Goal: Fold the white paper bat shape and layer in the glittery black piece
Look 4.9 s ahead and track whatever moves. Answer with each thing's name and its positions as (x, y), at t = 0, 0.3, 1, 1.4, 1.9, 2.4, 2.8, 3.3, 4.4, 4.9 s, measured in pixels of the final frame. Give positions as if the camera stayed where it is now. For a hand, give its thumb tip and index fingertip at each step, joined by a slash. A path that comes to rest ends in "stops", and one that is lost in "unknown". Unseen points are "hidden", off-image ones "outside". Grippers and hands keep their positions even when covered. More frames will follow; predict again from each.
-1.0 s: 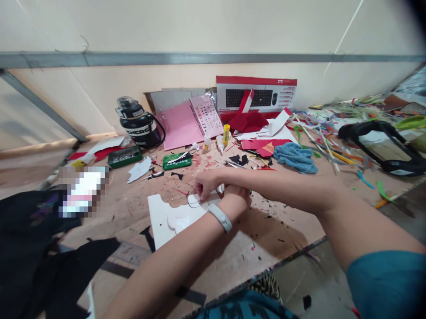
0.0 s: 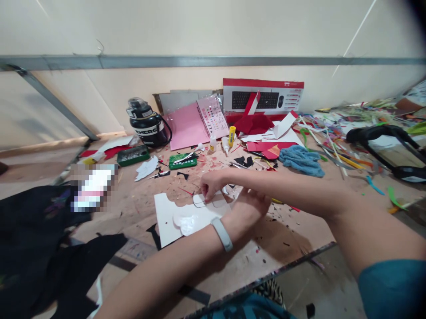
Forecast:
left hand: (271, 204)/(266, 196) (285, 253)/(279, 253) (183, 210)/(182, 209) (188, 204)/(187, 210) (182, 204)/(183, 211) (185, 205)/(187, 210) (186, 204)/(190, 205) (182, 207)/(188, 200) (178, 202)/(180, 204) (178, 202)/(179, 205)

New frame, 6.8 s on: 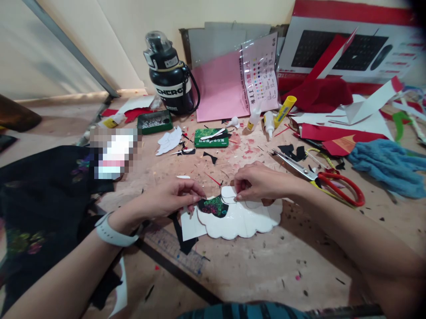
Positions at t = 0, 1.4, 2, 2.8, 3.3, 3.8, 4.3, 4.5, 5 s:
white scalloped paper bat shape: (239, 220) (239, 220) (239, 220) (239, 220) (242, 215) (244, 215) (247, 219) (249, 227) (248, 229)
left hand: (208, 199)/(206, 201) (205, 200)/(206, 201) (233, 243)/(241, 233) (236, 248)/(243, 237) (237, 248)/(244, 239) (235, 247)/(246, 232) (235, 256)/(248, 240) (235, 264)/(249, 248) (238, 237)/(241, 219)

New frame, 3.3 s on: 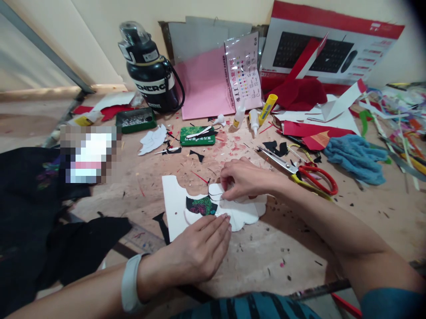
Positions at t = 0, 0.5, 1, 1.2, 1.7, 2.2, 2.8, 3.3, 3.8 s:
white scalloped paper bat shape: (229, 212) (230, 211) (234, 216) (236, 223) (234, 225) stops
glittery black fabric piece: (201, 206) (201, 206) (201, 206) (201, 206) (206, 206) (210, 206) (206, 209) (203, 207) (200, 207)
left hand: (224, 244)/(232, 234) (222, 243)/(232, 228) (222, 253)/(235, 235) (223, 260)/(236, 243) (225, 233)/(227, 215) (220, 222)/(214, 204) (212, 211)/(209, 194) (211, 209)/(211, 191) (209, 205)/(211, 195)

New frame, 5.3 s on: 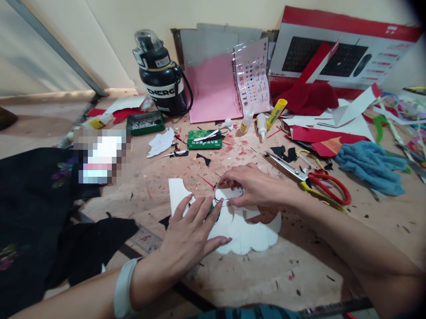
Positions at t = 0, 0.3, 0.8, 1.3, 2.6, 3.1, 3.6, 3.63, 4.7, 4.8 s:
white scalloped paper bat shape: (239, 233) (239, 233) (239, 233) (239, 233) (239, 233) (239, 233) (232, 227) stops
right hand: (231, 201)/(221, 187) (229, 199)/(220, 189) (239, 199)/(224, 191) (236, 198)/(224, 197) (230, 206)/(223, 192) (231, 207)/(225, 193) (247, 248)/(239, 237) (247, 247)/(239, 236) (252, 250)/(239, 236) (252, 250)/(239, 236)

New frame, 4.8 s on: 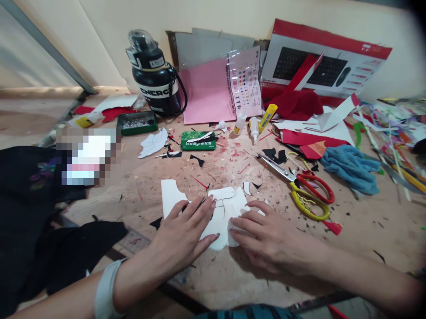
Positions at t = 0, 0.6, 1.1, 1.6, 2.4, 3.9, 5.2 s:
left hand: (219, 232)/(216, 206) (219, 234)/(216, 207) (217, 233)/(216, 206) (217, 233)/(216, 206) (217, 233)/(216, 207) (190, 251)/(204, 218) (187, 215)/(191, 200)
right hand: (244, 250)/(231, 237) (244, 251)/(230, 237) (235, 238)/(227, 213) (224, 252)/(223, 203) (223, 247)/(223, 203) stops

